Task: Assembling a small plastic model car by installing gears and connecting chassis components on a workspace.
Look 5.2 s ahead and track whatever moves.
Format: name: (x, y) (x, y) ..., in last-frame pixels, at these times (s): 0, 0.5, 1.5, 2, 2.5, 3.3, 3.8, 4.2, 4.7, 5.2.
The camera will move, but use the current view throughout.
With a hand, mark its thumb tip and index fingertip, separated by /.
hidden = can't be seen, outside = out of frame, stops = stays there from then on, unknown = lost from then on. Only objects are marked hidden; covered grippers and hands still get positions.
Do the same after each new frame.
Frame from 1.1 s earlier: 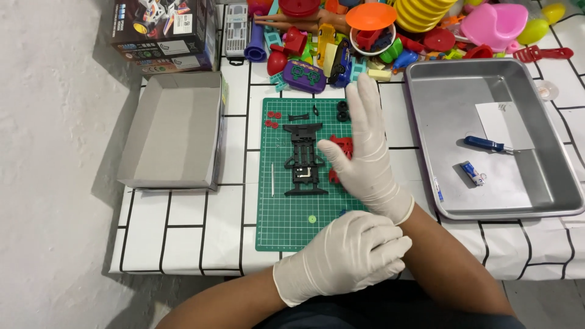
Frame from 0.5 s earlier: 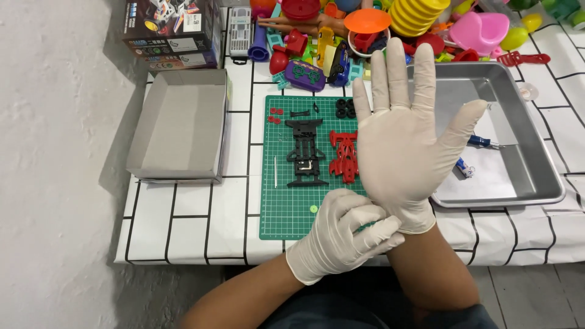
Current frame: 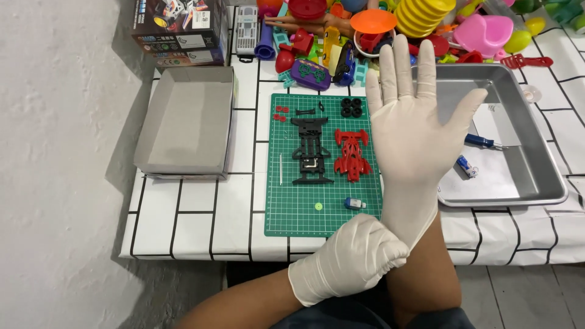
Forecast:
left hand: (400, 251)/(399, 253) (393, 240)/(392, 241) (220, 122)/(282, 62) (227, 112)/(265, 74) (205, 104)/(256, 49) (197, 102)/(279, 58) (244, 115)/(290, 127) (293, 137)/(315, 98) (288, 134)/(307, 111) (278, 123)/(267, 148)
right hand: (482, 90)/(424, 43) (480, 121)/(428, 69) (288, 234)/(284, 229) (291, 218)/(290, 211) (277, 281)/(271, 287) (290, 229)/(280, 210) (433, 85)/(362, 72) (411, 101)/(339, 100) (394, 108)/(351, 122) (368, 123)/(373, 155)

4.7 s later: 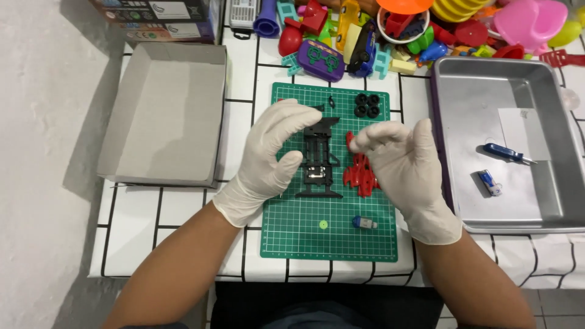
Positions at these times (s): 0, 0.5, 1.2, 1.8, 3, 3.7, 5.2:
small blue and silver motor: (365, 223) (365, 223) (363, 222) (344, 187) (316, 169) stops
left hand: (297, 156)/(320, 121) (280, 127)/(266, 157) (306, 142)/(306, 136) (317, 182)/(311, 157) (311, 186)/(305, 164) (310, 184)/(305, 163) (311, 186)/(311, 155)
right hand: (429, 123)/(373, 135) (391, 134)/(394, 175) (364, 229)/(364, 215) (345, 199)/(338, 183) (321, 176)/(315, 167) (323, 177)/(320, 173) (317, 175)/(324, 175)

